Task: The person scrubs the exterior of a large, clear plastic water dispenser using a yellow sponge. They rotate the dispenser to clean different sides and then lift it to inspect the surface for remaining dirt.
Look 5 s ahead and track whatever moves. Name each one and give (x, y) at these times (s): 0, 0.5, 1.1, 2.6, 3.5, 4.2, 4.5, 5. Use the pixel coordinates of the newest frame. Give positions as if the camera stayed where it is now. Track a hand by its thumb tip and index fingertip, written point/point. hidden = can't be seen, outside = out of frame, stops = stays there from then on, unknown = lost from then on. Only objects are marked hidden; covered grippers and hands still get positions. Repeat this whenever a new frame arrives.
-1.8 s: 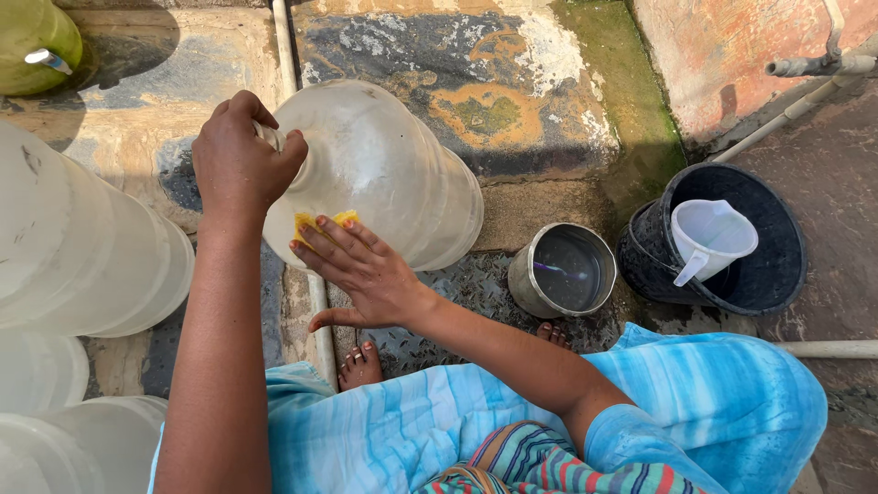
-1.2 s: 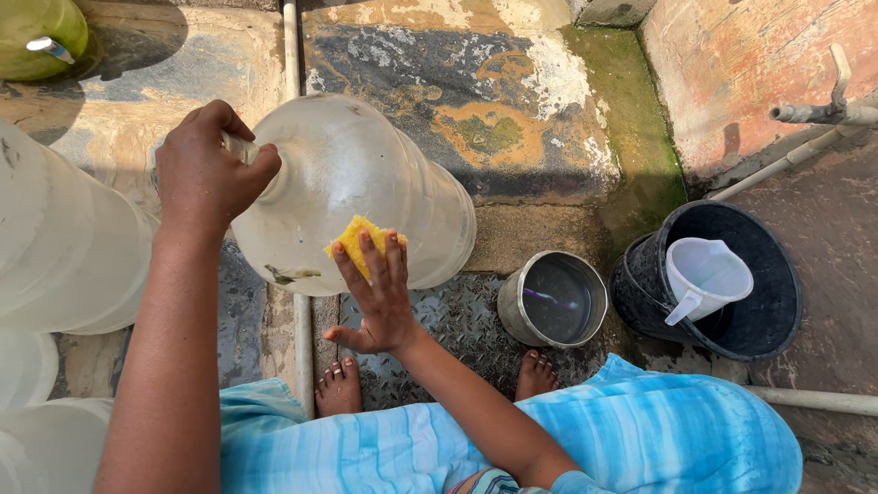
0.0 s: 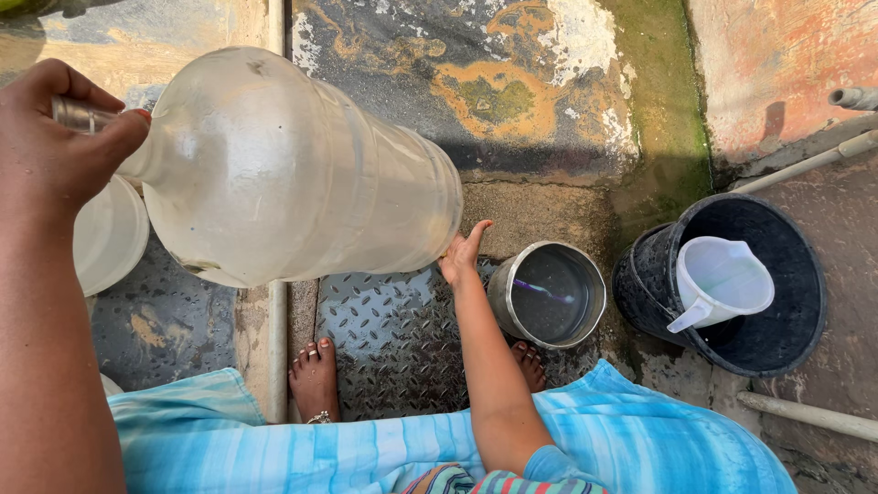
large clear plastic water jug: (288, 172) (289, 177) (298, 185) (276, 197) (278, 181) (273, 179) (283, 175) (287, 166)
yellow sponge: (377, 205) (403, 197) (363, 192) (259, 196) (449, 202) (457, 192) (460, 188) (424, 210)
left hand: (134, 120)/(101, 119) (118, 121)/(83, 113) (128, 130)/(104, 124) (166, 132)/(94, 101) (147, 128)/(82, 116) (118, 161)/(111, 144) (114, 132)/(81, 123) (115, 127)/(63, 112)
right hand: (491, 222)/(443, 219) (390, 233)/(405, 188) (342, 266)/(369, 195) (221, 300)/(235, 203) (438, 211)/(461, 186) (484, 216)/(450, 215) (479, 188)/(460, 171) (389, 245)/(426, 209)

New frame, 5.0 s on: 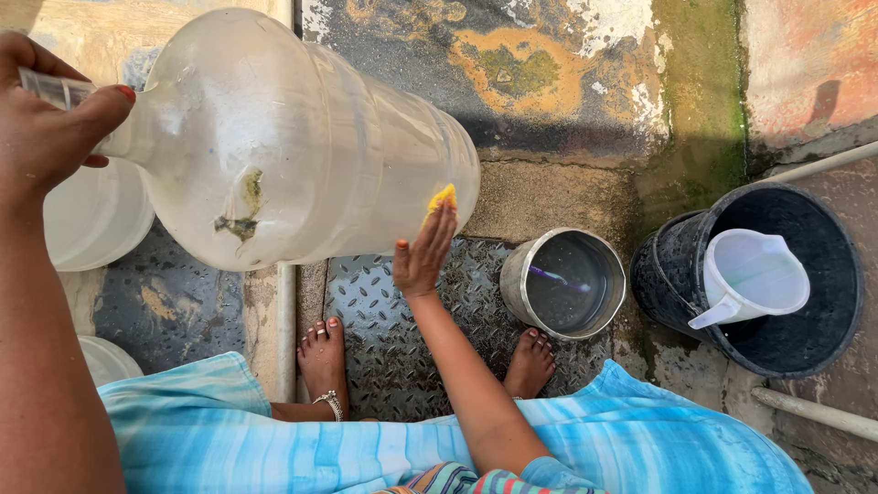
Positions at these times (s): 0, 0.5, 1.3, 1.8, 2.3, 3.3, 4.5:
large clear plastic water jug: (299, 148) (294, 164) (302, 202) (273, 227) (285, 224) (294, 172) (307, 202)
yellow sponge: (442, 202) (449, 196) (460, 185) (276, 204) (148, 296) (401, 175) hidden
left hand: (117, 100)/(61, 82) (118, 98)/(54, 78) (134, 113)/(99, 101) (125, 122)/(86, 108) (138, 105)/(101, 96) (98, 96)/(45, 79) (97, 118)/(58, 97)
right hand: (403, 238)/(444, 200) (519, 214)/(466, 206) (474, 182)/(449, 174) (208, 340)/(277, 182) (103, 445)/(97, 298) (379, 248)/(409, 175) (484, 222)/(482, 219)

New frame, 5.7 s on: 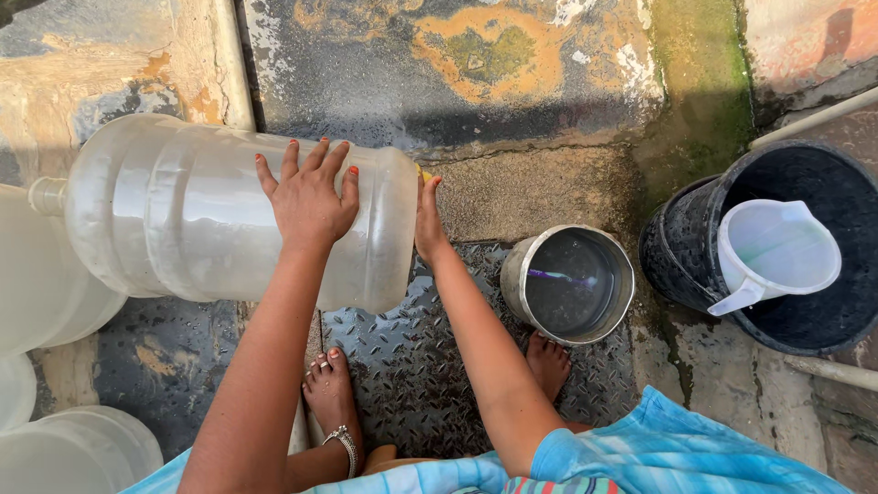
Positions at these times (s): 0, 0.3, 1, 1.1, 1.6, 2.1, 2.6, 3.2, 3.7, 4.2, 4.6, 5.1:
large clear plastic water jug: (236, 213) (248, 204) (251, 206) (249, 209) (245, 210) (244, 212) (243, 212) (281, 280) (353, 270) (367, 269) stops
yellow sponge: (424, 177) (422, 232) (421, 224) (425, 187) (413, 151) (384, 244) (360, 273) (399, 239) (377, 189) (447, 206) (364, 197) (279, 249)
left hand: (348, 172)/(343, 145) (347, 155)/(349, 138) (348, 152)/(346, 136) (348, 153)/(346, 137) (347, 154)/(345, 139) (343, 152)/(343, 138) (332, 153)/(341, 141) (187, 244)/(122, 241) (247, 242)/(203, 231) (236, 241)/(220, 229) (237, 233)/(219, 220) (229, 232)/(216, 220)
right hand: (435, 179)/(398, 169) (460, 239)/(410, 219) (466, 224)/(406, 209) (468, 208)/(413, 188) (456, 167)/(409, 142) (378, 309)/(364, 251) (340, 333)/(341, 269) (360, 285)/(396, 218) (317, 210)/(367, 174) (396, 233)/(447, 185) (333, 223)/(371, 176) (277, 290)/(275, 240)

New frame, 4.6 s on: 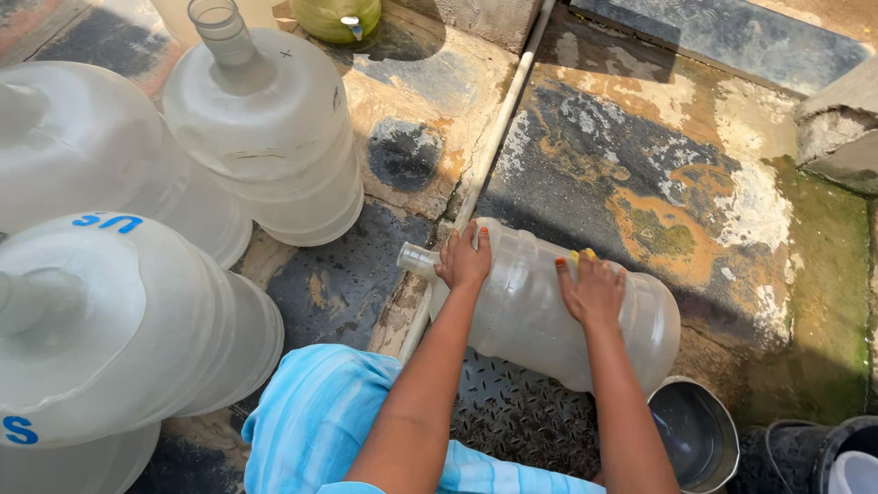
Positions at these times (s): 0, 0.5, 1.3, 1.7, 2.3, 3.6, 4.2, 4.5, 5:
large clear plastic water jug: (549, 305) (553, 308) (546, 306) (546, 307) (551, 306) (547, 285) stops
yellow sponge: (583, 259) (515, 258) (645, 304) (646, 294) (516, 266) (688, 327) (509, 258) (638, 283) (580, 289)
left hand: (487, 235)/(473, 222) (486, 232)/(473, 221) (481, 233)/(467, 220) (495, 246)/(488, 223) (498, 235)/(495, 231) (491, 249)/(447, 239) (485, 248)/(463, 230) (482, 241)/(464, 225) (484, 234)/(470, 219)
right hand: (561, 262)/(587, 251) (502, 280)/(509, 252) (606, 312)/(645, 292) (610, 302)/(641, 283) (494, 285)/(504, 258) (655, 310)/(673, 330) (485, 277)/(501, 249) (600, 290)/(641, 270) (542, 314)/(574, 279)

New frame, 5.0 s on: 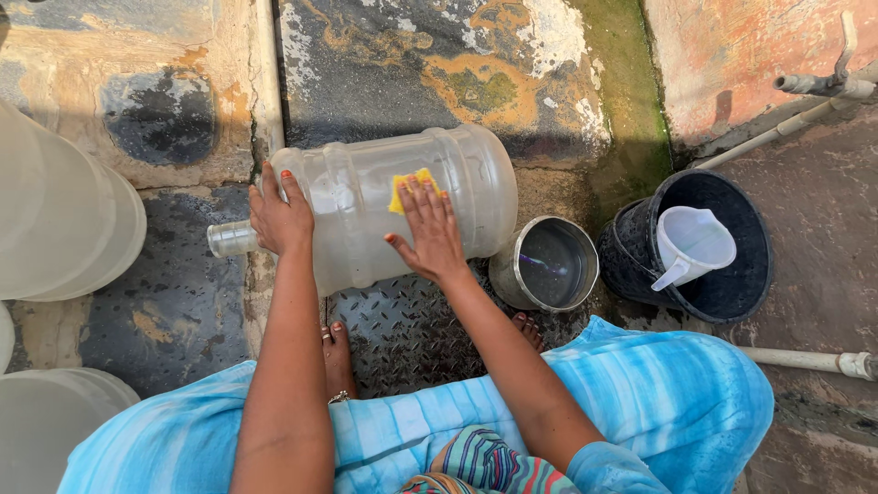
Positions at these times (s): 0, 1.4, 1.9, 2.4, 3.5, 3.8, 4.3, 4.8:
yellow sponge: (413, 191) (509, 157) (422, 161) (337, 184) (341, 249) (511, 185) (514, 163) (387, 208)
left hand: (287, 174)/(264, 163) (297, 179)/(245, 177) (295, 174)/(250, 168) (295, 170)/(255, 164) (294, 172)/(253, 165) (285, 179)/(253, 175) (311, 188)/(271, 167) (310, 183)/(272, 161)
right hand: (387, 234)/(403, 183) (469, 162)/(508, 149) (389, 202)/(418, 152) (326, 242)/(324, 192) (337, 310)/(328, 260) (502, 201)/(512, 178) (502, 166)/(518, 156) (367, 246)/(385, 194)

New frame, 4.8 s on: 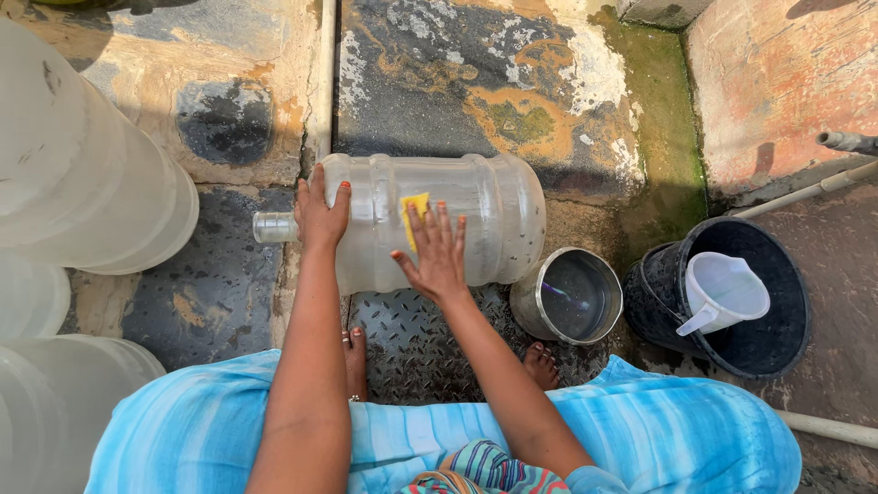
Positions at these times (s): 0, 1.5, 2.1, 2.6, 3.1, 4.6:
large clear plastic water jug: (423, 222) (424, 231) (420, 243) (421, 233) stops
yellow sponge: (416, 215) (529, 214) (545, 203) (371, 210) (456, 209) (430, 164)
left hand: (348, 187)/(318, 166) (338, 193)/(320, 174) (350, 215)/(303, 196) (343, 201)/(304, 183) (344, 198)/(305, 180) (324, 196)/(308, 178)
right hand: (393, 249)/(415, 203) (505, 241)/(531, 208) (516, 209)/(552, 201) (340, 259)/(357, 209) (413, 244)/(456, 205) (408, 163)/(433, 167)

